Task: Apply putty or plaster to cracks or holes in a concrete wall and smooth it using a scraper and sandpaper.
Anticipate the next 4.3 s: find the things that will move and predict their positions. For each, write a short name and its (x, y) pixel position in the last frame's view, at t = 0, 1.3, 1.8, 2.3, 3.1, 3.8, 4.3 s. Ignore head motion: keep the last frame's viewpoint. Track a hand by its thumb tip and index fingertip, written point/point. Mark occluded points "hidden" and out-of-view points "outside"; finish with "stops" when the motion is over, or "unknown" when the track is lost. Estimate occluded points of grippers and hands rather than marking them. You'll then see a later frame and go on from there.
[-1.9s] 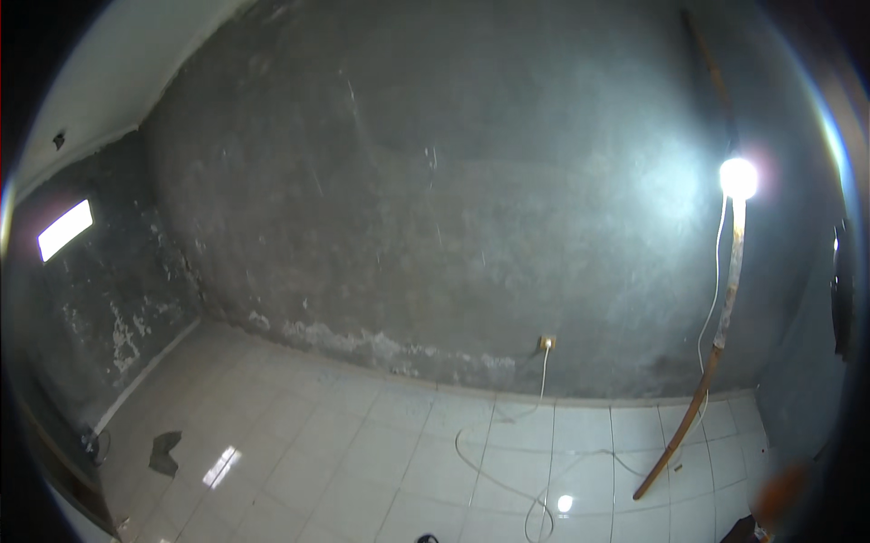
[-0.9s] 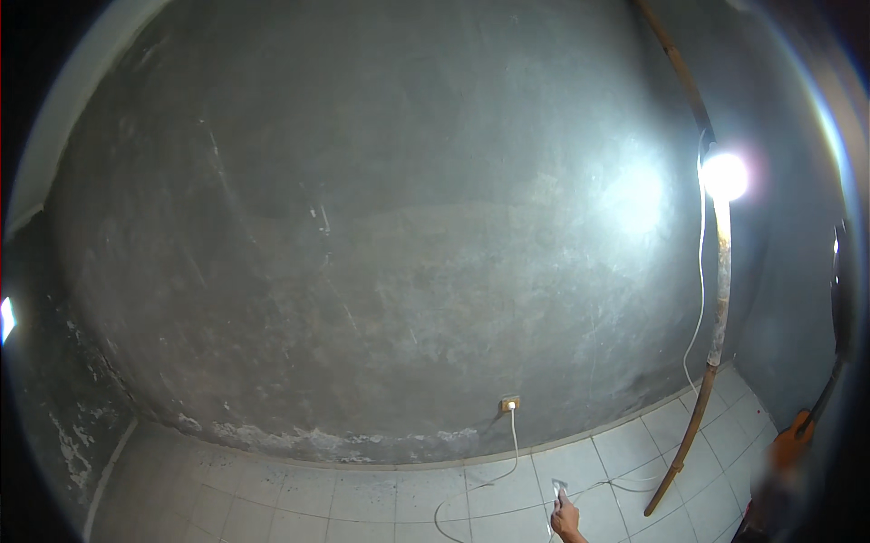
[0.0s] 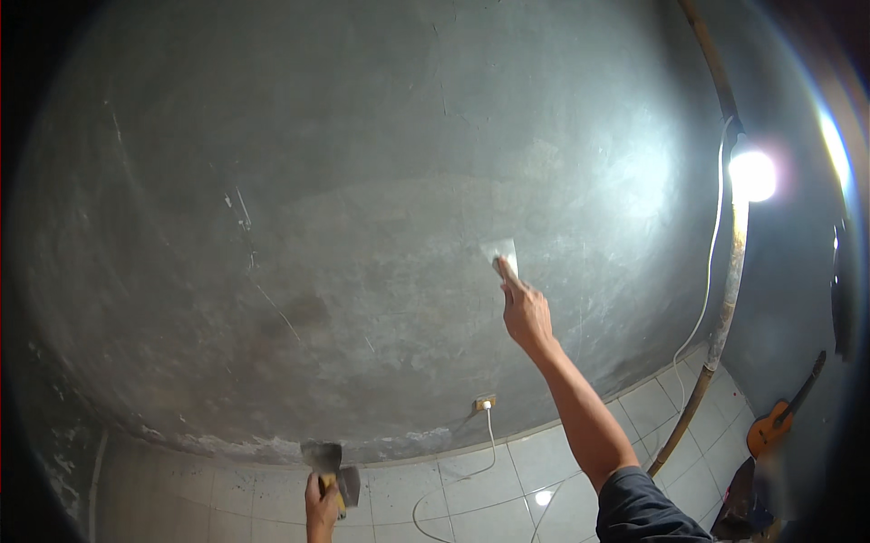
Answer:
wide scraper with yellow handle: (325, 468) (370, 176) (372, 148) (377, 133) (373, 136) (365, 183) (434, 298)
narrow scraper with wooden handle: (507, 271) (460, 149) (450, 118) (436, 44) (441, 26) (471, 213) (449, 325)
folded sheet of sandpaper: (348, 486) (385, 217) (391, 191) (394, 175) (390, 180) (385, 221) (424, 312)
left hand: (334, 482)/(330, 470) (372, 188)/(365, 160) (377, 158)/(370, 131) (379, 144)/(373, 119) (376, 149)/(370, 123) (370, 196)/(363, 173) (435, 317)/(439, 326)
right hand: (506, 287)/(501, 256) (465, 170)/(453, 135) (458, 132)/(444, 102) (447, 60)/(434, 37) (456, 45)/(440, 21) (478, 225)/(462, 195) (454, 345)/(460, 298)

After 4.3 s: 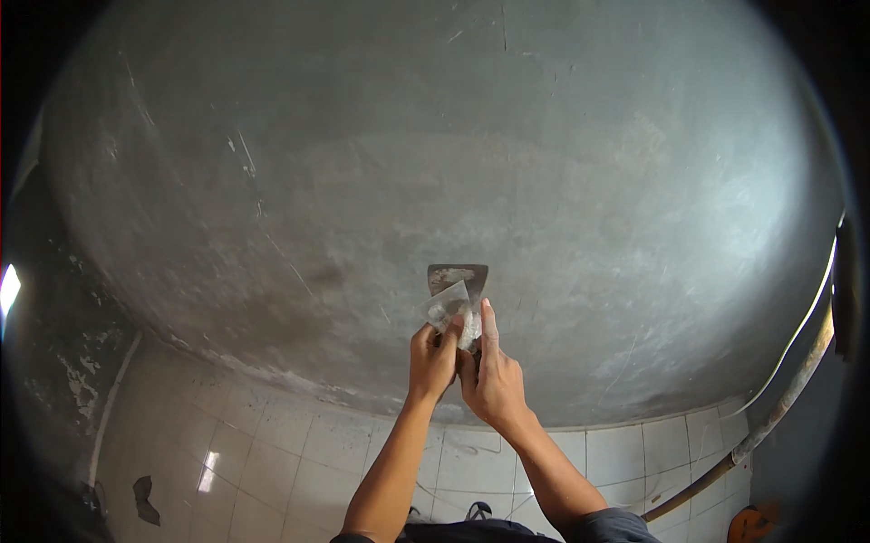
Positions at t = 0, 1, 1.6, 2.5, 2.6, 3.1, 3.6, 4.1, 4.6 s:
wide scraper with yellow handle: (462, 292) (408, 387) (408, 396) (474, 368) (474, 367) (460, 148) (496, 34) (531, 19) (481, 105)
narrow scraper with wooden handle: (469, 333) (395, 434) (383, 437) (449, 397) (449, 398) (404, 176) (438, 43) (472, 30) (430, 130)
folded sheet of sandpaper: (446, 307) (422, 429) (413, 435) (482, 420) (485, 419) (519, 387) (533, 343) (544, 364) (566, 387)
left hand: (455, 317)/(461, 326) (401, 407)/(411, 389) (395, 414)/(408, 403) (471, 406)/(458, 376) (471, 402)/(457, 372) (439, 177)/(439, 148) (477, 46)/(470, 34) (520, 33)/(512, 36) (470, 120)/(467, 134)
right hand: (469, 357)/(493, 303) (414, 397)/(412, 409) (411, 401)/(415, 423) (492, 364)/(485, 387) (499, 363)/(483, 377) (531, 374)/(548, 354) (542, 348)/(566, 324) (556, 365)/(554, 347) (576, 389)/(572, 375)

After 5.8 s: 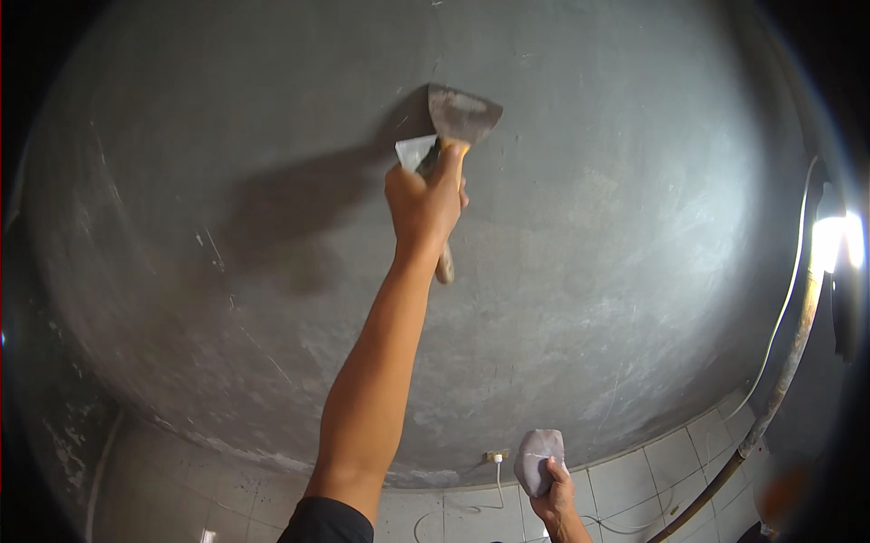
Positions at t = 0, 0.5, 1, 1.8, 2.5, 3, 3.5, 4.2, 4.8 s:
wide scraper with yellow handle: (458, 132) (470, 468) (498, 527) outside (401, 388) (441, 153) (442, 153) (428, 122) (409, 10)
narrow scraper with wooden handle: (420, 166) (428, 481) outside (397, 530) (397, 530) (397, 530) (397, 530) hidden hidden
folded sheet of sandpaper: (538, 460) (485, 493) (495, 533) outside (525, 431) (617, 350) (603, 359) (590, 384) (576, 382)
left hand: (455, 157)/(455, 177) (461, 480)/(466, 486) outside outside (402, 420)/(391, 389) (442, 194)/(438, 159) (449, 193)/(442, 162) (430, 163)/(426, 128) (411, 38)/(404, 20)
right hand: (549, 460)/(546, 446) (495, 474)/(483, 474) (497, 521)/(498, 526) outside (533, 438)/(572, 407) (631, 360)/(670, 333) (613, 366)/(637, 348) (606, 379)/(617, 354) (589, 386)/(626, 349)

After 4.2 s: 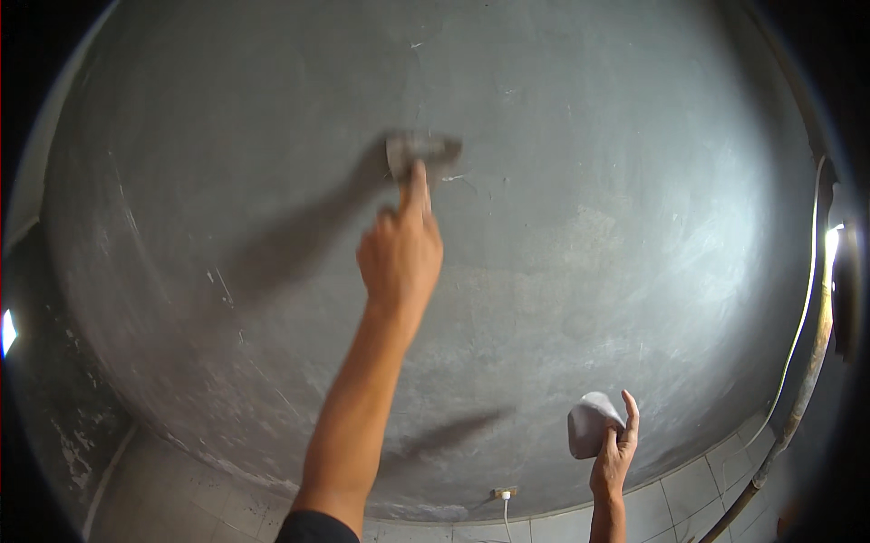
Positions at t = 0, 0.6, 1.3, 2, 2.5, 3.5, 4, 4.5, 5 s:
wide scraper with yellow handle: (416, 167) (391, 51) (418, 70) (464, 3) outside outside (597, 16) (488, 103) (550, 100)
folded sheet of sandpaper: (593, 425) (578, 423) (613, 431) (605, 441) (610, 435) (586, 453) (594, 458) (601, 446) (580, 462)
left hand: (420, 209)/(415, 172) (395, 80)/(389, 61) (422, 89)/(420, 65) (453, 24)/(453, 16) outside (528, 18)/(524, 10) (599, 49)/(596, 41) (492, 149)/(488, 112) (550, 131)/(537, 105)
right hand: (609, 419)/(621, 394) (592, 426)/(631, 388) (626, 430)/(629, 420) (616, 439)/(615, 429) (620, 437)/(618, 424) (599, 453)/(587, 442) (602, 460)/(595, 447) (618, 444)/(605, 434) (592, 458)/(580, 448)

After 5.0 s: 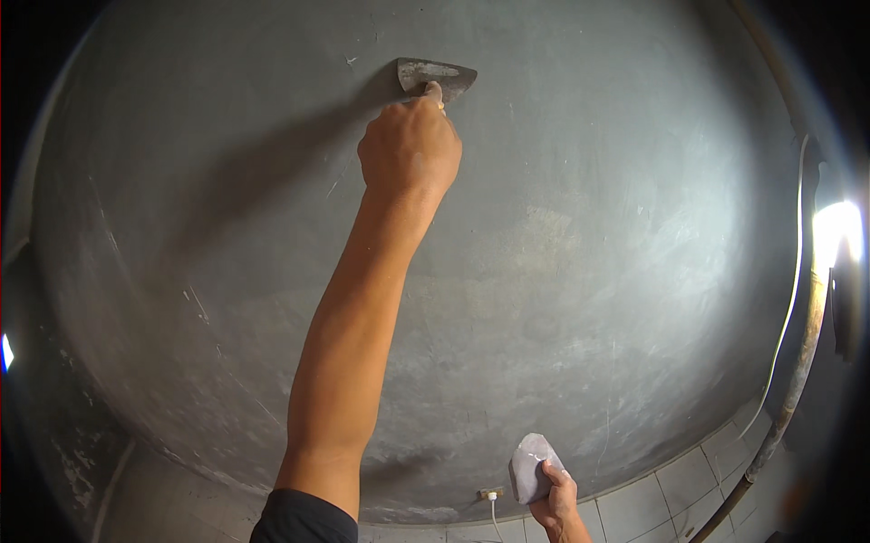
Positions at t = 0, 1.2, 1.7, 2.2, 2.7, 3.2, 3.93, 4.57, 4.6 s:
wide scraper with yellow handle: (434, 91) (250, 116) (228, 230) (224, 250) (243, 292) (329, 259) (375, 260) stops
folded sheet of sandpaper: (534, 467) (313, 73) (266, 137) (276, 215) (334, 270) (428, 220) (566, 146) stops
left hand: (434, 123)/(425, 98) (259, 137)/(257, 113) (235, 255)/(228, 224) (225, 272)/(220, 241) (247, 314)/(240, 284) (333, 290)/(329, 253) (382, 289)/(376, 252) stops
right hand: (546, 463)/(536, 452) (326, 79)/(315, 50) (285, 131)/(263, 110) (290, 203)/(265, 183) (356, 261)/(325, 241) (456, 220)/(423, 199) (555, 163)/(556, 130) stops

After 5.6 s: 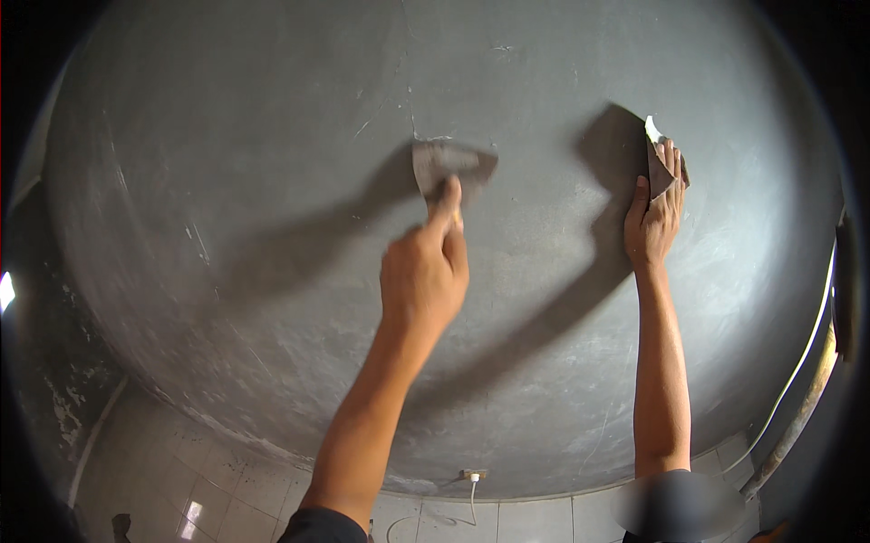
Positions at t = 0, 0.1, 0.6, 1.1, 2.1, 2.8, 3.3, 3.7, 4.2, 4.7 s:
wide scraper with yellow handle: (449, 187) (449, 213) (439, 293) (444, 273) (453, 201) (357, 262) (351, 237) (353, 238) (285, 196) (245, 236)
folded sheet of sandpaper: (663, 162) (661, 163) (667, 153) (674, 188) (662, 182) (546, 128) (464, 181) (464, 179) (521, 34) (486, 59)
left hand: (451, 222)/(451, 186) (450, 235)/(452, 199) (433, 321)/(442, 287) (438, 303)/(448, 267) (460, 247)/(463, 205) (363, 292)/(354, 256) (364, 275)/(354, 238) (369, 274)/(356, 237) (298, 227)/(287, 195) (258, 262)/(246, 231)
right hand: (645, 175)/(660, 143) (642, 175)/(661, 144) (640, 164)/(660, 136) (651, 203)/(670, 173) (647, 190)/(667, 166) (541, 161)/(526, 125) (476, 202)/(441, 161) (476, 205)/(441, 162) (494, 52)/(496, 18) (493, 94)/(474, 55)

